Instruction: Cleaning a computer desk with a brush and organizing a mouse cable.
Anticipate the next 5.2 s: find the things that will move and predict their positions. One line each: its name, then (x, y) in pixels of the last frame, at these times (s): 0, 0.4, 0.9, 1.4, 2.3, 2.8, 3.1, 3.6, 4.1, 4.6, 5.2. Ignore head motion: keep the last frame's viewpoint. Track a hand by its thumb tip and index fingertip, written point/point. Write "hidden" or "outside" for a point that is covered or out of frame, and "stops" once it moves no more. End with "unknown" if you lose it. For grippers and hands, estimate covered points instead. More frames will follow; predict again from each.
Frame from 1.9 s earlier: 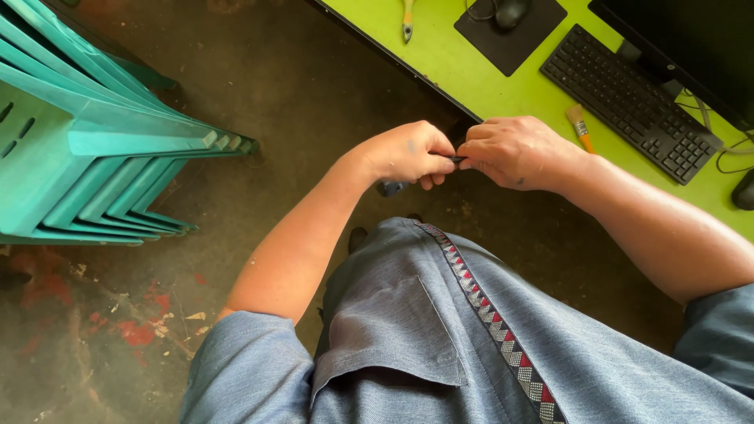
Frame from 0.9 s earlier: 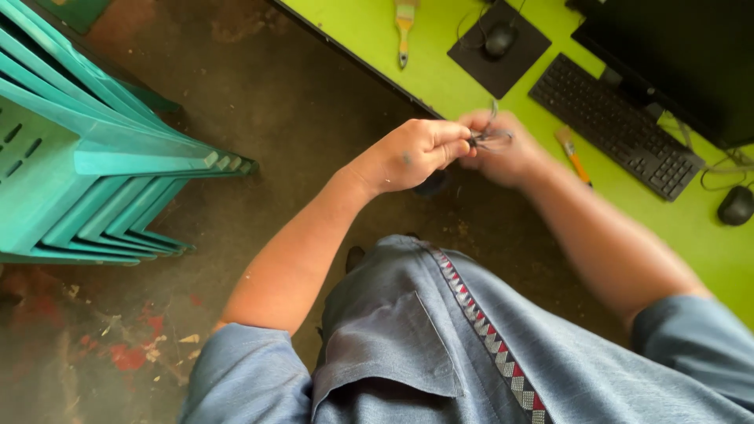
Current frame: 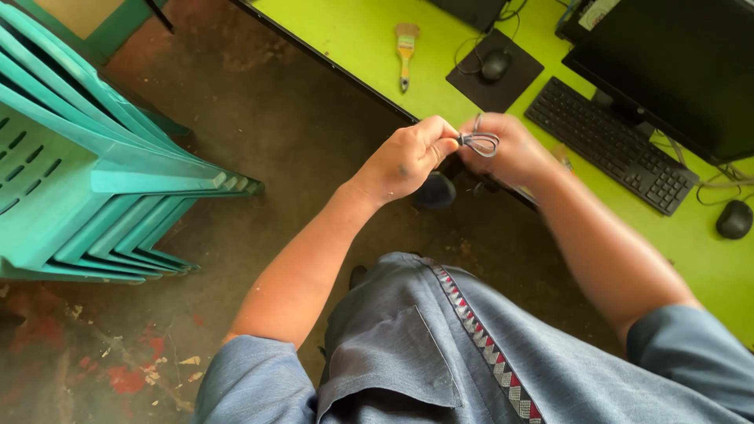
black wired mouse with USB cable: (469, 141) (450, 142) (470, 136) (462, 150) (455, 152) (468, 137) (453, 134) (472, 135) (462, 153) (453, 134) (471, 141)
left hand: (454, 148)/(452, 147) (442, 141)/(435, 138) (457, 142)/(457, 143) (447, 147)/(446, 140) (441, 151)/(439, 146) (454, 142)/(457, 142) (441, 134)/(437, 133) (460, 143)/(458, 143) (447, 153)/(443, 147) (444, 137)/(436, 135) (456, 144)/(454, 137)
right hand: (462, 138)/(462, 145) (466, 170)/(465, 165) (466, 143)/(457, 149) (477, 144)/(480, 140) (466, 142)/(466, 142) (455, 156)/(456, 169) (455, 157)/(452, 157) (467, 133)/(464, 144) (469, 140)/(470, 140) (456, 162)/(444, 168) (463, 122)/(463, 125)

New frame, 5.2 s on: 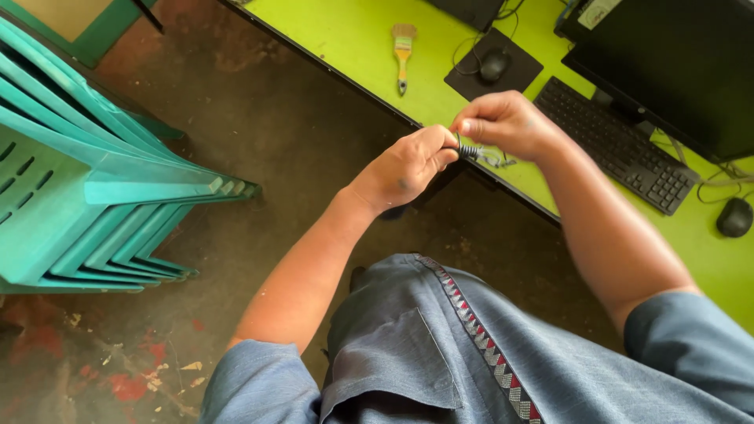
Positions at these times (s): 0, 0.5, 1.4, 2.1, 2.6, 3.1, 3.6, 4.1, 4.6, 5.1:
black wired mouse with USB cable: (468, 152) (439, 136) (451, 138) (462, 145) (440, 149) (452, 134) (453, 155) (447, 132) (443, 137) (460, 131)
left hand: (453, 156)/(450, 149) (432, 137)/(420, 136) (443, 139)/(431, 139) (449, 150)/(446, 144) (433, 148)/(429, 143) (440, 137)/(437, 131) (439, 150)/(439, 143) (433, 127)/(425, 118) (434, 138)/(430, 133) (447, 121)/(438, 113)
right hand: (460, 132)/(460, 134) (449, 171)/(442, 178) (449, 166)/(439, 177) (458, 133)/(454, 142) (454, 153)/(452, 154) (447, 156)/(435, 168) (457, 139)/(455, 136) (436, 159)/(426, 164) (449, 150)/(449, 149) (452, 146)/(446, 151)

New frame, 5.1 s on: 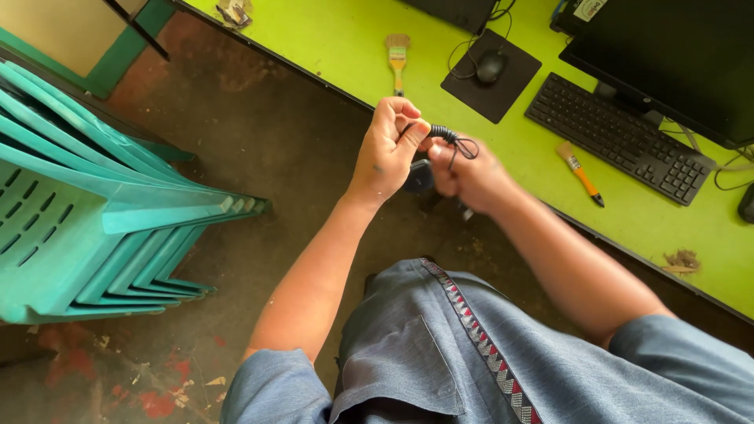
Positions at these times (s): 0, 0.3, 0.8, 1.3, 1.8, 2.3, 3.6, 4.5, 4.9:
black wired mouse with USB cable: (441, 133) (426, 137) (421, 155) (417, 173) (427, 169) (428, 167) (422, 149) (425, 179) (427, 161)
left hand: (425, 125)/(415, 118) (415, 126)/(407, 110) (415, 146)/(409, 141) (427, 172)/(425, 139) (431, 162)/(423, 133) (431, 166)/(431, 157) (419, 131)/(409, 123) (427, 175)/(430, 162) (431, 170)/(427, 150)
right hand: (435, 148)/(430, 153) (420, 168)/(409, 166) (422, 169)/(426, 166) (435, 163)/(433, 171) (440, 161)/(440, 179) (439, 167)/(434, 177) (410, 173)/(404, 178) (437, 185)/(435, 182) (438, 178)/(432, 174)

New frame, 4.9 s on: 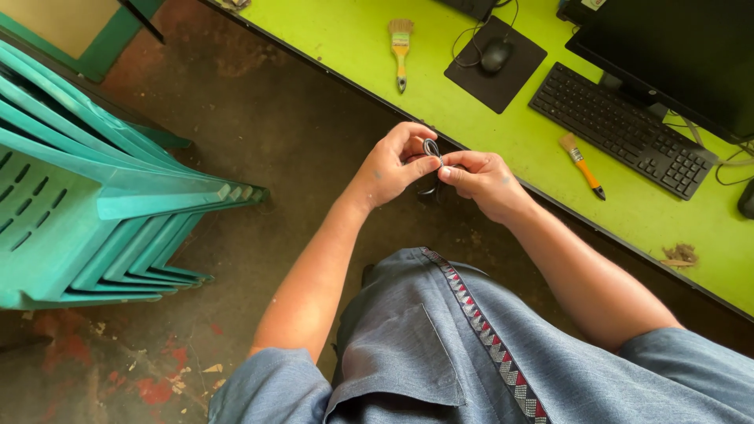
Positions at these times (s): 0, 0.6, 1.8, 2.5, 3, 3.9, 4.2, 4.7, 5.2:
black wired mouse with USB cable: (431, 155) (422, 162) (399, 156) (411, 153) (419, 150) (411, 157) (405, 158) (422, 158) (428, 149)
left hand: (435, 164)/(432, 144) (424, 163)/(434, 155) (395, 159)/(395, 154) (403, 152)/(408, 153) (412, 153)/(414, 150) (412, 152)/(415, 150) (406, 146)/(408, 144) (420, 155)/(420, 154) (427, 156)/(423, 153)
right hand: (442, 173)/(436, 168) (428, 170)/(423, 163) (418, 162)/(406, 156) (430, 158)/(421, 145) (436, 155)/(426, 146) (458, 141)/(453, 147) (439, 185)/(426, 179) (437, 154)/(438, 145) (440, 156)/(439, 146)

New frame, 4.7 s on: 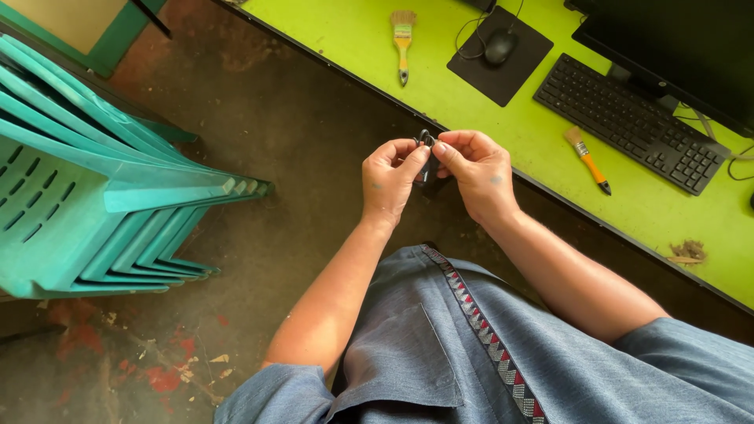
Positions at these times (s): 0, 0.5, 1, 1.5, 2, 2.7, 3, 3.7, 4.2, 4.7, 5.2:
black wired mouse with USB cable: (425, 151) (432, 142) (442, 146) (442, 150) (434, 153) (428, 155) (429, 151) (430, 152) (430, 151) (441, 151) (440, 148)
left hand: (424, 148)/(423, 147) (431, 149)/(426, 146) (436, 141)/(441, 143) (437, 141)/(443, 143) (425, 147)/(432, 148) (423, 146)/(427, 156) (427, 149)/(430, 156) (426, 145)/(433, 151) (424, 147)/(431, 149) (437, 153)/(439, 154) (439, 154)/(433, 150)
right hand: (440, 147)/(441, 138) (443, 149)/(443, 138) (462, 141)/(463, 122) (453, 149)/(459, 117) (455, 154)/(444, 143) (440, 161)/(439, 150) (444, 155)/(438, 148) (451, 148)/(444, 139) (447, 166)/(441, 136) (451, 157)/(447, 142) (454, 146)/(448, 144)

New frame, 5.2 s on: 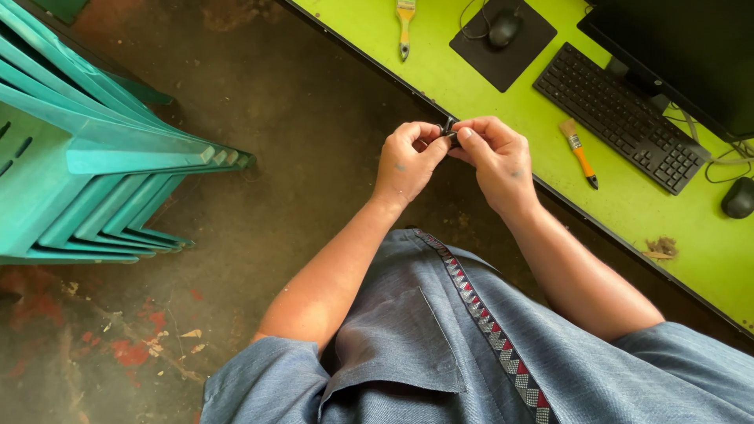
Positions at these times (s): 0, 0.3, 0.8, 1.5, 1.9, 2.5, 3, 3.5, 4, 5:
black wired mouse with USB cable: (449, 133) (454, 130) (452, 132) (441, 144) (446, 148) (446, 147) (437, 128) (436, 129) (437, 113) (422, 109)
left hand: (447, 139)/(441, 136) (451, 137)/(444, 133) (449, 140)/(444, 135) (438, 136)/(449, 135) (438, 139)/(450, 137) (442, 136)/(451, 136) (431, 124)/(432, 121) (428, 123)/(436, 118) (443, 125)/(443, 112) (423, 106)/(428, 92)
right hand: (465, 132)/(458, 129) (468, 124)/(465, 125) (468, 124)/(474, 100) (474, 92)/(471, 93) (473, 87)/(470, 85) (458, 80)/(455, 76) (438, 160)/(451, 159) (446, 153)/(448, 151) (437, 158)/(452, 161) (428, 148)/(443, 149)

